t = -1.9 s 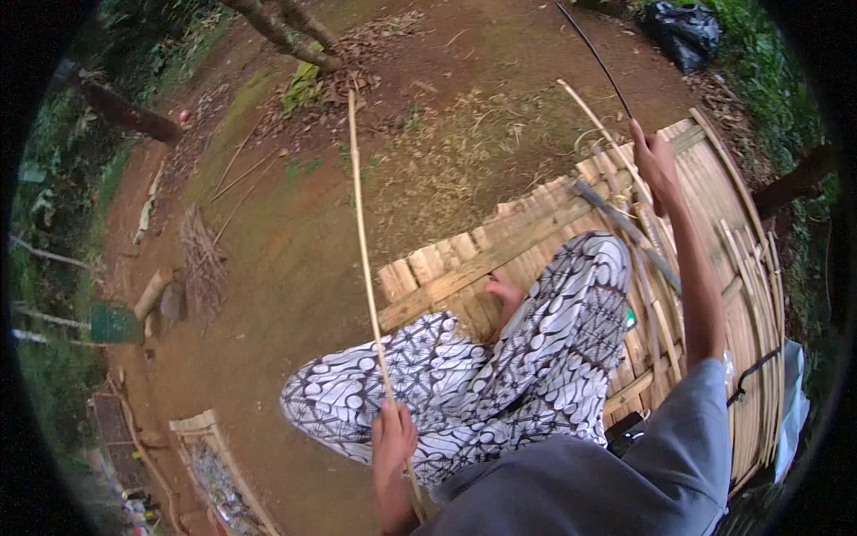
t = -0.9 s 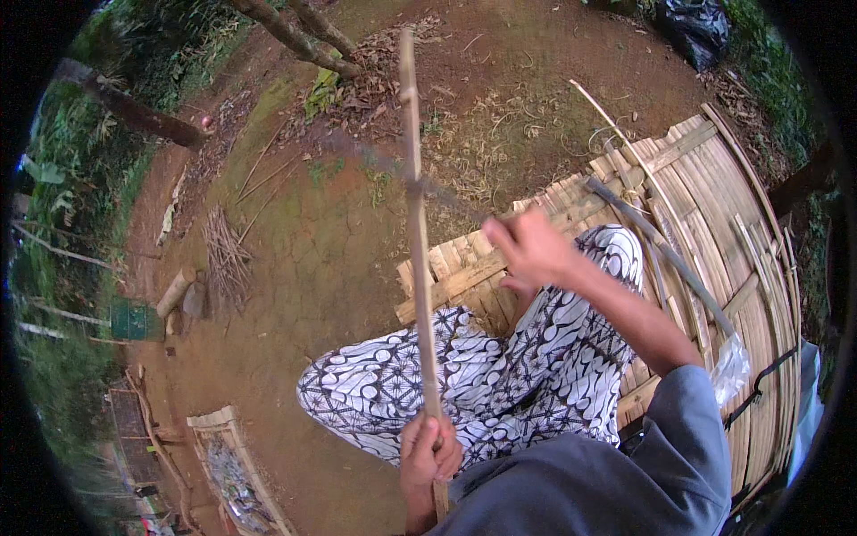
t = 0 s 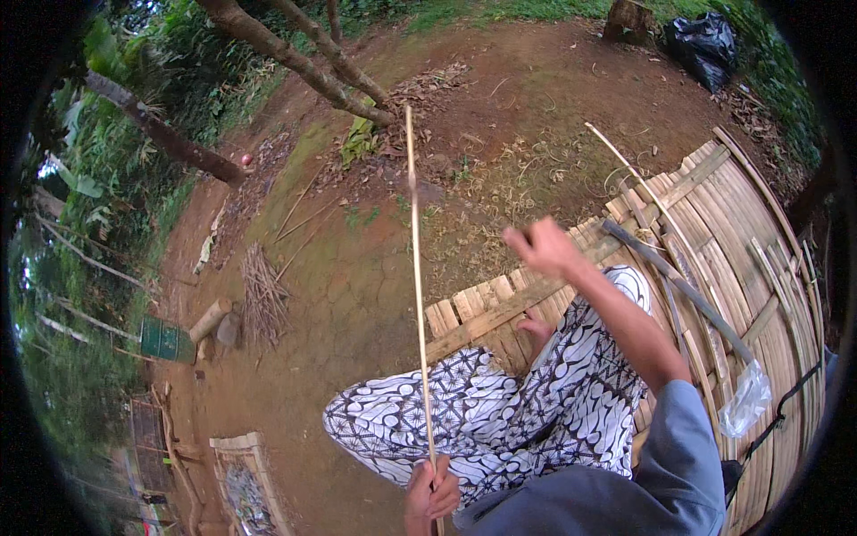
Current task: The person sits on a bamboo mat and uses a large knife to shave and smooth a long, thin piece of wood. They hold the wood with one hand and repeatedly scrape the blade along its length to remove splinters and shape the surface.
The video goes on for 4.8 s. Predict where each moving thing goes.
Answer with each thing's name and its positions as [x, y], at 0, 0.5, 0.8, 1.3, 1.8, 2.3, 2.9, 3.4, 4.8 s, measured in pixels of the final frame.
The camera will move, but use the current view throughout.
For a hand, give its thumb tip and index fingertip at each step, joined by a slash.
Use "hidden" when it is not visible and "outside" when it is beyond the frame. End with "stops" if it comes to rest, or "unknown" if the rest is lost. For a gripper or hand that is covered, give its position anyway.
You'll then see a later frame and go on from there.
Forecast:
long thin bamboo strip: [422, 335] [404, 321] [429, 303] [410, 322] [495, 332] [496, 351] [458, 351] [432, 357] [474, 347]
large machete knife: [462, 208] [422, 339] [421, 400] [447, 240] [435, 327] [461, 257] [430, 379] [436, 228] [519, 179]
left hand: [424, 461]/[437, 483] [413, 415]/[432, 438] [436, 425]/[451, 454] [421, 444]/[443, 472] [475, 448]/[498, 473] [477, 431]/[507, 439] [459, 399]/[479, 404] [433, 458]/[443, 470] [461, 443]/[461, 452]
right hand: [504, 236]/[529, 255] [481, 346]/[501, 329] [477, 378]/[492, 343] [488, 294]/[507, 302] [490, 346]/[503, 329] [495, 331]/[514, 329] [485, 386]/[495, 364] [476, 261]/[499, 271] [498, 233]/[498, 229]

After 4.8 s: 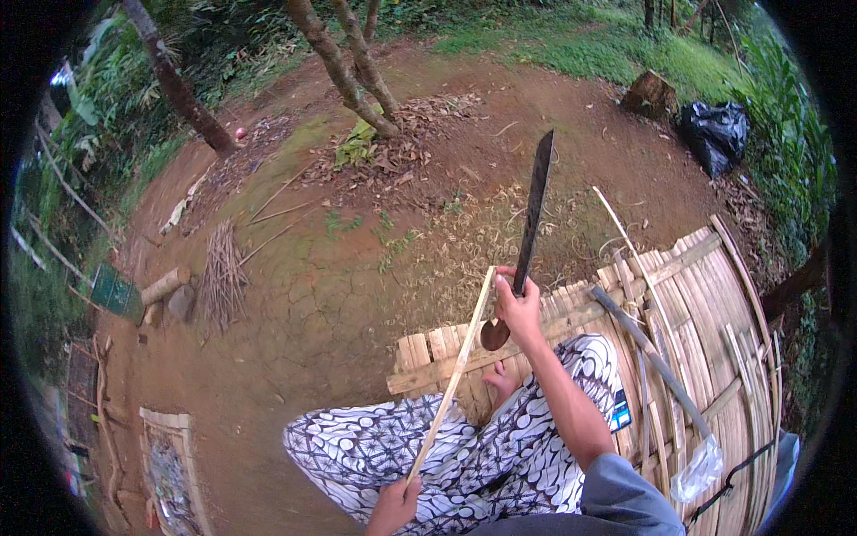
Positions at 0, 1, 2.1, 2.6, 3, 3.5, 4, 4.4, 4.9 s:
long thin bamboo strip: [450, 389] [454, 400] [462, 387] [400, 387] [386, 393] [406, 397] [368, 391] [363, 419] [368, 431]
large machete knife: [530, 230] [549, 251] [552, 228] [403, 356] [374, 445] [387, 425] [397, 406] [389, 387] [417, 420]
left hand: [419, 481]/[415, 489] [417, 485]/[409, 495] [422, 478]/[422, 483] [395, 452]/[423, 467] [398, 464]/[410, 449] [411, 444]/[421, 457] [384, 437]/[404, 447] [369, 445]/[387, 430] [376, 460]/[390, 456]
right hand: [497, 279]/[497, 275] [505, 284]/[505, 291] [511, 288]/[519, 298] [448, 388]/[457, 372] [429, 463]/[435, 441] [439, 455]/[446, 431] [448, 444]/[458, 416] [439, 433]/[457, 429] [437, 442]/[450, 424]

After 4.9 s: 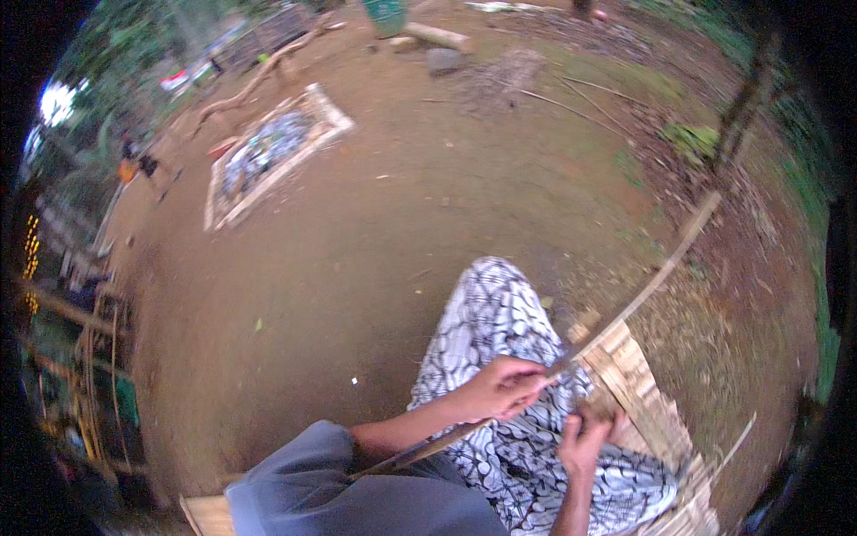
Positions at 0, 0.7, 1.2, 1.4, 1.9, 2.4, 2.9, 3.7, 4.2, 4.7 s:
long thin bamboo strip: [569, 358] [572, 352] [613, 358] [595, 342] [599, 354] [623, 381] [624, 382] [615, 393] [620, 414] [596, 389]
large machete knife: [572, 382] [686, 301] [531, 370] [641, 312] [714, 357] [724, 415] [657, 518] [676, 515] [569, 425] [597, 409]
left hand: [543, 384]/[548, 391] [512, 398]/[522, 404] [557, 391]/[546, 411] [542, 380]/[534, 402] [531, 395]/[520, 416] [541, 425]/[523, 445] [556, 421]/[540, 442] [555, 420]/[539, 443] [556, 429]/[536, 454] [511, 410]/[485, 431]
right hand: [564, 414]/[576, 412] [666, 359]/[662, 365] [566, 423]/[581, 422] [635, 391]/[631, 396] [696, 400]/[686, 414] [695, 461]/[683, 471] [609, 527]/outside [630, 534]/outside [558, 485]/[564, 492] [599, 466]/[613, 469]

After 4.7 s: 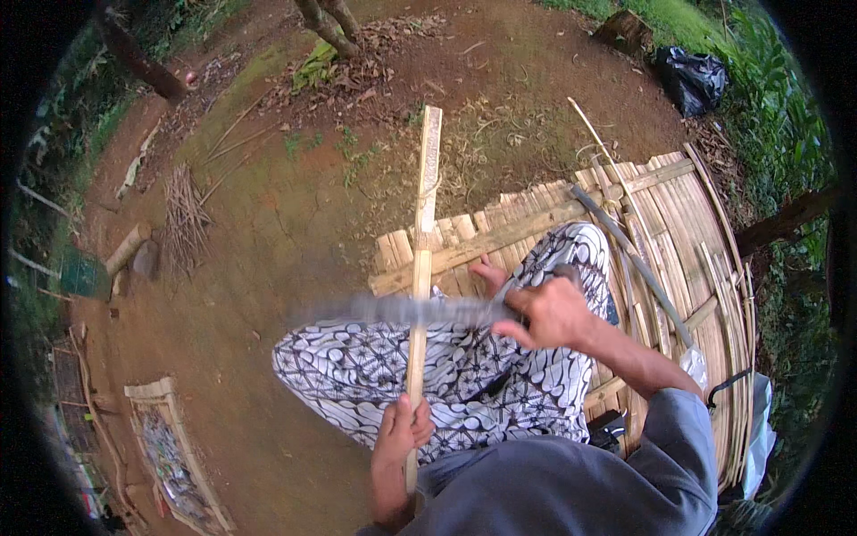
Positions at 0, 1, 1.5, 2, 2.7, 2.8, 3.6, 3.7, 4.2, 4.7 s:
long thin bamboo strip: [420, 301] [402, 308] [403, 377] [285, 395] [230, 413] [233, 416] [232, 382] [225, 375] [199, 275] [203, 357]
large machete knife: [435, 311] [372, 141] [489, 112] [459, 125] [428, 156] [424, 160] [370, 227] [374, 228] [386, 213] [366, 240]
left hand: [403, 395]/[417, 421] [392, 393]/[410, 416] [394, 403]/[412, 420] [284, 408]/[298, 420] [237, 385]/[237, 409] [242, 381]/[240, 404] [279, 379]/[253, 362] [266, 367]/[243, 347] [172, 292]/[179, 269] [138, 383]/[167, 365]
right hand: [498, 325]/[518, 303] [416, 206]/[435, 196] [479, 165]/[488, 163] [465, 188]/[466, 183] [445, 223]/[450, 209] [443, 227]/[449, 209] [419, 271]/[425, 250] [418, 270]/[427, 252] [422, 260]/[433, 246] [419, 318]/[418, 285]

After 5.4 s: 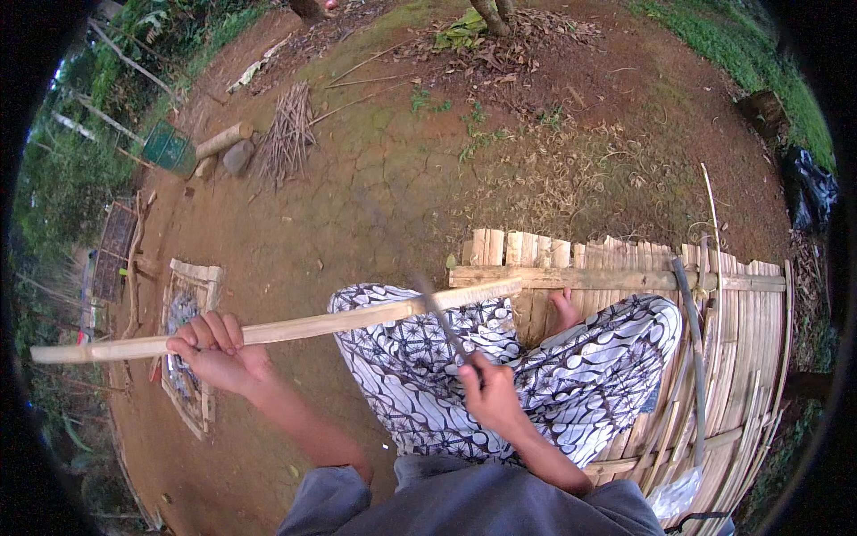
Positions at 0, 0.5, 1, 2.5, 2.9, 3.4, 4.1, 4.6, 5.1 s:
long thin bamboo strip: [274, 332] [246, 332] [256, 247] [437, 168] [447, 175] [456, 186] [475, 180] [486, 177] [501, 169]
large machete knife: [428, 301] [531, 284] [557, 243] [430, 272] [423, 291] [441, 227] [431, 214] [427, 252] [444, 277]
left hand: [161, 347]/[190, 345] [131, 354]/[150, 352] [233, 253]/[280, 261] [411, 278]/[436, 286] [430, 286]/[446, 300] [430, 278]/[450, 298] [442, 282]/[466, 302] [452, 288]/[471, 306] [456, 288]/[480, 302]
right hand: [464, 366]/[470, 367] [533, 333]/[518, 354] [558, 335]/[545, 347] [522, 276]/[558, 237] [516, 292]/[548, 253] [535, 274]/[570, 238] [523, 264]/[566, 224] [521, 276]/[559, 245] [528, 249]/[564, 215]

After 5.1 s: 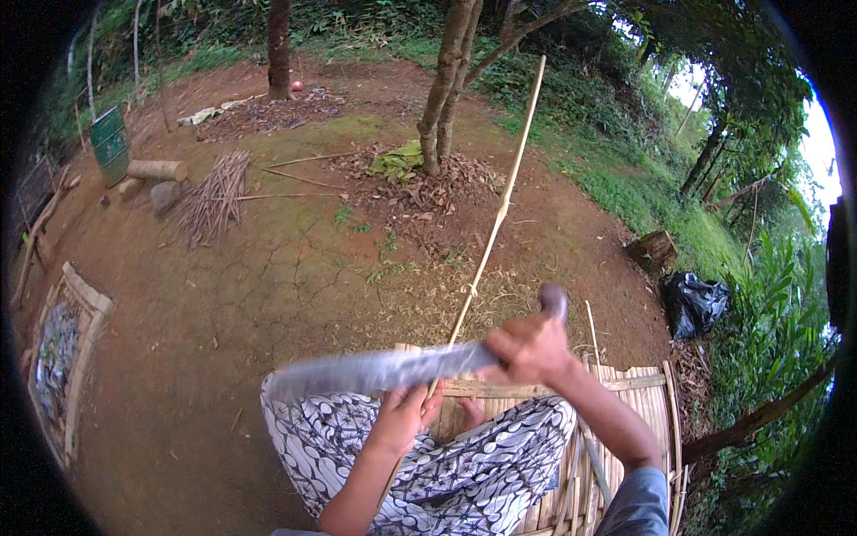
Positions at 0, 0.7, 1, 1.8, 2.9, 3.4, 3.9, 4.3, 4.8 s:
long thin bamboo strip: [470, 295] [461, 292] [458, 290] [487, 293] [466, 310] [451, 306] [447, 306] [467, 303] [472, 306]
large machete knife: [415, 366] [439, 275] [414, 340] [448, 272] [417, 374] [411, 381] [413, 378] [430, 351] [438, 346]
right hand: [484, 348]/[507, 328] [501, 317]/[524, 307] [491, 345]/[513, 329] [517, 314]/[539, 301] [487, 376]/[504, 364] [481, 384]/[498, 368] [485, 381]/[498, 360] [497, 365]/[511, 349] [499, 370]/[508, 353]

